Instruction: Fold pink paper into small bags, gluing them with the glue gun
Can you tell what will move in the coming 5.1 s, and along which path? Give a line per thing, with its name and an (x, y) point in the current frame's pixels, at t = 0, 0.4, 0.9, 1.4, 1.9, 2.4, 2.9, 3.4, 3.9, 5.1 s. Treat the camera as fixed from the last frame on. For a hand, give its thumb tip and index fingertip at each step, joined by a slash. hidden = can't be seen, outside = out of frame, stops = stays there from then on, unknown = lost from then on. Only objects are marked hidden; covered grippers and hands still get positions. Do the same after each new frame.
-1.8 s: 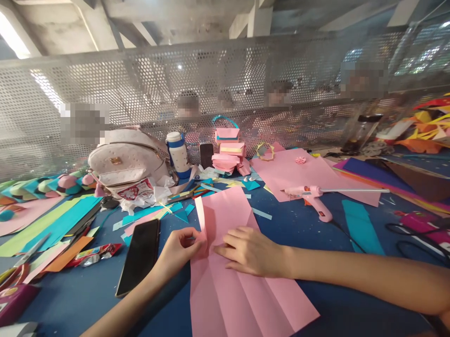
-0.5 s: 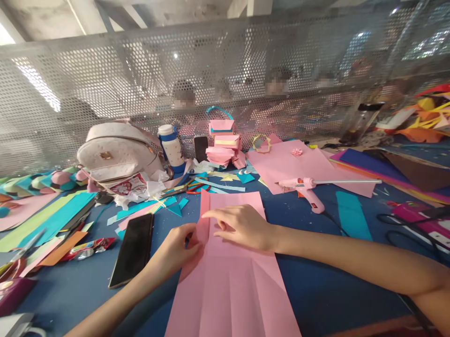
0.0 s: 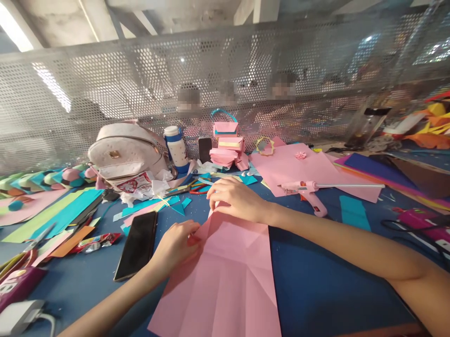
creased pink paper sheet: (226, 264) (227, 262) (229, 262) (230, 264) (230, 263) (230, 263) (232, 258) (231, 256) (231, 254) (237, 246)
left hand: (193, 240)/(194, 243) (198, 238)/(197, 246) (211, 244)/(217, 241) (215, 237)/(217, 241) (217, 217)/(218, 214) (221, 216)/(218, 230) (215, 225)/(212, 236) (215, 226)/(210, 237) (213, 224)/(214, 233) (203, 214)/(214, 226)
right hand: (213, 210)/(215, 211) (222, 204)/(212, 193) (235, 198)/(236, 205) (226, 197)/(231, 203) (230, 203)/(229, 205) (224, 203)/(224, 203) (226, 190)/(227, 193) (222, 194)/(222, 195) (217, 228)/(215, 228) (218, 214)/(220, 214)

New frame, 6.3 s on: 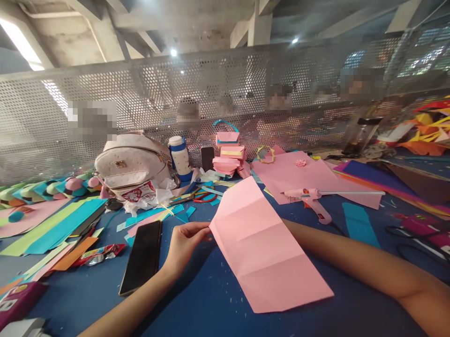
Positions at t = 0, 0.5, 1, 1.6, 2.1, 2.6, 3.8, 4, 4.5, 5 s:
creased pink paper sheet: (262, 248) (252, 248) (245, 247) (235, 242) (232, 247) (231, 248) (239, 254) (245, 269) (240, 261) (243, 277)
left hand: (212, 228)/(213, 225) (208, 222)/(212, 217) (211, 242)/(208, 214) (209, 245)/(203, 220) (205, 233)/(205, 208) (205, 228)/(210, 218) (206, 253)/(207, 203) (198, 229)/(204, 186) (205, 220)/(210, 197) (209, 242)/(213, 218)

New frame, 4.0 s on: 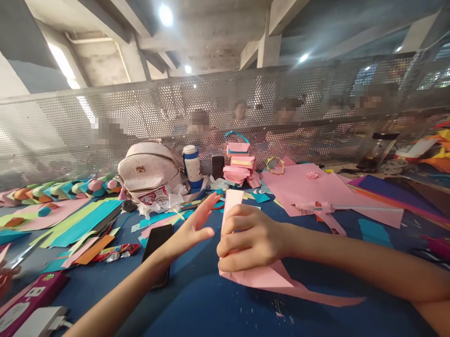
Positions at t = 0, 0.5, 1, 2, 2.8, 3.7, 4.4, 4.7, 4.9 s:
creased pink paper sheet: (259, 271) (255, 263) (257, 278) (250, 246) (240, 235) (242, 206) (236, 197) (233, 207) (232, 209)
left hand: (214, 232)/(218, 193) (220, 225)/(224, 203) (224, 245)/(227, 223) (219, 223)/(217, 225) (235, 205)/(253, 180) (232, 227)/(242, 201) (219, 208)/(233, 189) (217, 209)/(226, 190) (220, 213)/(230, 194)
right hand: (220, 266)/(224, 266) (230, 239)/(223, 249) (231, 277)/(227, 292) (268, 250)/(261, 249) (239, 240)/(253, 243) (236, 223)/(230, 221) (223, 202)/(221, 207) (232, 201)/(222, 209) (231, 206)/(227, 207)

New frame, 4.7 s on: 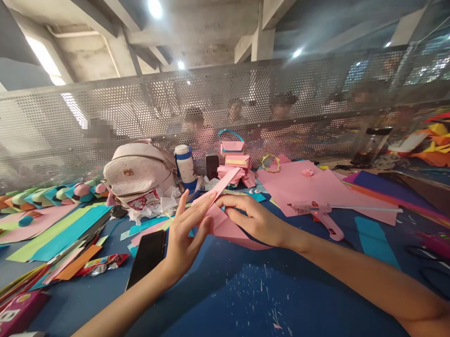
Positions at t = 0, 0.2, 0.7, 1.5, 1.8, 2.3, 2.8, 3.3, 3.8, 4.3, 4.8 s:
creased pink paper sheet: (225, 215) (224, 218) (232, 234) (229, 235) (231, 239) (236, 244) (233, 241) (230, 240) (236, 237) (227, 227) (213, 220)
left hand: (208, 217)/(217, 197) (211, 222)/(220, 201) (215, 224)/(227, 207) (210, 247)/(225, 209) (213, 256)/(223, 218) (217, 263)/(222, 232) (216, 225)/(221, 215) (216, 225)/(220, 218) (216, 230)/(219, 217) (208, 221)/(210, 216) (259, 308)/(266, 257)
right hand: (224, 209)/(213, 219) (223, 213)/(218, 215) (222, 207)/(224, 208) (224, 211)/(227, 214) (222, 219)/(222, 221) (223, 218)/(222, 221) (227, 212)/(224, 216) (230, 214)/(225, 217) (231, 205)/(228, 209) (231, 208)/(228, 212) (230, 198)/(232, 204)

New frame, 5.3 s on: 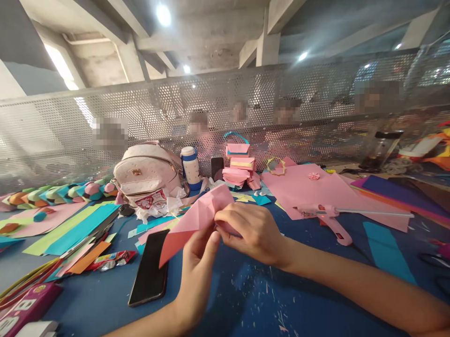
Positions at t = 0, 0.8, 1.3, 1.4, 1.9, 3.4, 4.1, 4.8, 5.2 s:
creased pink paper sheet: (202, 215) (217, 233) (212, 231) (212, 228) (214, 225) (217, 236) (216, 234) (215, 227) (214, 223)
left hand: (217, 232)/(220, 222) (219, 219)/(221, 236) (222, 221)/(224, 225) (221, 222)/(222, 232) (208, 215)/(212, 235) (219, 225)/(226, 226) (213, 217)/(222, 214) (214, 218)/(214, 220) (211, 213)/(204, 210)
right hand: (221, 224)/(220, 222) (224, 216)/(217, 202) (225, 214)/(218, 201) (226, 214)/(218, 201) (231, 216)/(224, 214) (232, 215)/(225, 208) (232, 212)/(224, 208) (231, 224)/(222, 215) (229, 219)/(220, 211)

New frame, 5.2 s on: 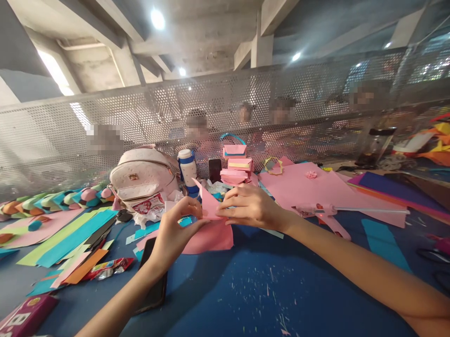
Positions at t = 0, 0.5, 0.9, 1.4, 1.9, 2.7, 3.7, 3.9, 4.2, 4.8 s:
creased pink paper sheet: (211, 227) (212, 225) (211, 226) (211, 226) (212, 226) (223, 222) (236, 240) (236, 241) (234, 227) (214, 214)
left hand: (208, 217)/(200, 214) (209, 217)/(212, 216) (209, 217)/(212, 218) (208, 219)/(212, 218) (208, 217)/(210, 220) (211, 227)/(218, 230) (205, 223)/(217, 221) (202, 220)/(216, 221) (200, 214)/(208, 213) (201, 212)/(184, 207)
right hand: (226, 222)/(217, 214) (225, 217)/(219, 214) (223, 215)/(219, 213) (221, 213)/(222, 211) (223, 212)/(223, 212) (229, 200)/(219, 193) (251, 263)/(237, 256) (245, 255)/(238, 255) (239, 222)/(227, 206) (226, 205)/(220, 179)

